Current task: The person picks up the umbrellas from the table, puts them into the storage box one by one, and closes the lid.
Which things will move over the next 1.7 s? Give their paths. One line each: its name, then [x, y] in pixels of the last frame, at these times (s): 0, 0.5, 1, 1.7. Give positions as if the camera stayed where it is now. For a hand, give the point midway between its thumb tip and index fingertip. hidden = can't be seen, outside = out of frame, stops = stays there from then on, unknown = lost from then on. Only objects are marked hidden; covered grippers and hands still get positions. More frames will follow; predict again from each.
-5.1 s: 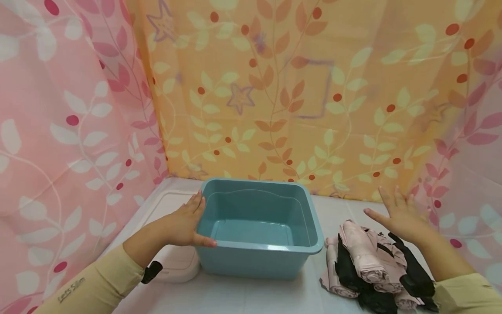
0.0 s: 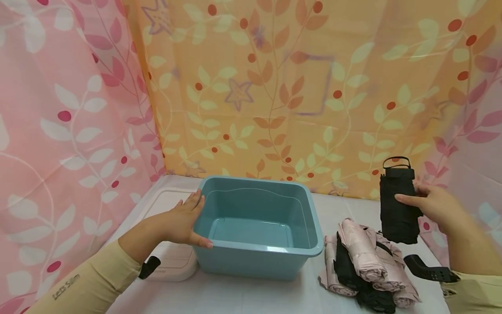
black folded umbrella: [398, 206] [337, 182] [281, 181] [246, 198]
right hand: [402, 194] [337, 171] [279, 171] [242, 191]

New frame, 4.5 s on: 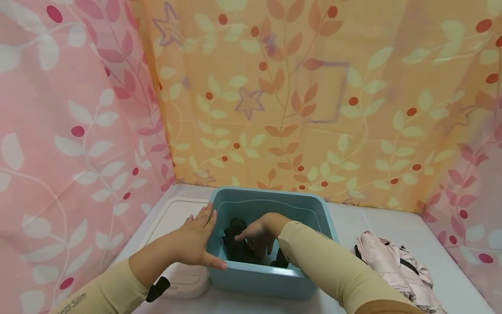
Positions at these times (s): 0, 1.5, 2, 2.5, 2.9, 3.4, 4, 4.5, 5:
pale pink folded umbrella: [384, 265] [384, 265] [384, 265] [384, 265] [388, 270] [386, 269] [384, 268] [383, 258] [368, 218]
right hand: [241, 248] [294, 190] [379, 213] [388, 260] [386, 263] [386, 265] [383, 266] [382, 254] [364, 211]

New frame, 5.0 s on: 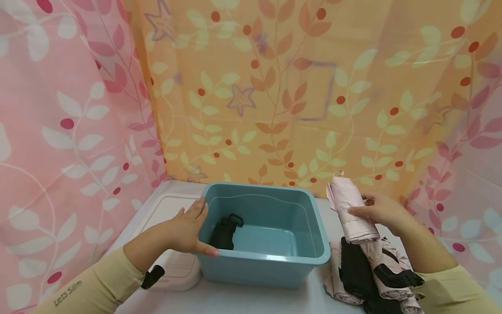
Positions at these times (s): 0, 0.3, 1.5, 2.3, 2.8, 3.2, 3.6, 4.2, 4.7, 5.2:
pale pink folded umbrella: [351, 210] [325, 203] [262, 218] [257, 229] [245, 240] stops
right hand: [349, 205] [322, 198] [263, 218] [256, 227] unknown

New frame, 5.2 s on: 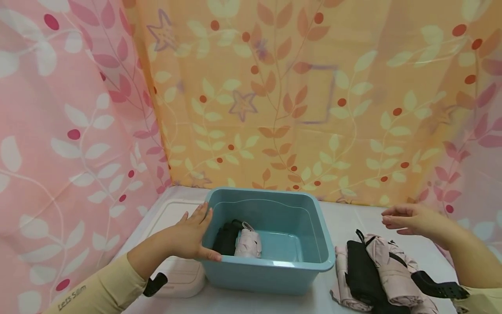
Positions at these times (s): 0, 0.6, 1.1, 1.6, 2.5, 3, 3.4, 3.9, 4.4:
pink folded umbrella with black strap: [393, 272] [393, 272] [393, 272] [393, 270] [392, 267] [391, 266] [387, 243] [346, 205] [296, 201]
right hand: [384, 219] [417, 258] [407, 266] [401, 272] unknown

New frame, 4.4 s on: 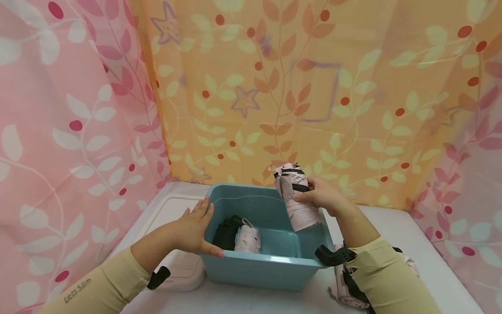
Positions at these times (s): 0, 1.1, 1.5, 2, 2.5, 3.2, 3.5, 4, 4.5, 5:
pink folded umbrella with black strap: [297, 198] [271, 223] [266, 229] [271, 230] [268, 239] stops
right hand: [295, 192] [270, 217] [265, 225] [270, 229] [273, 216] [272, 196] [281, 192] [321, 199] [379, 222] [387, 256]

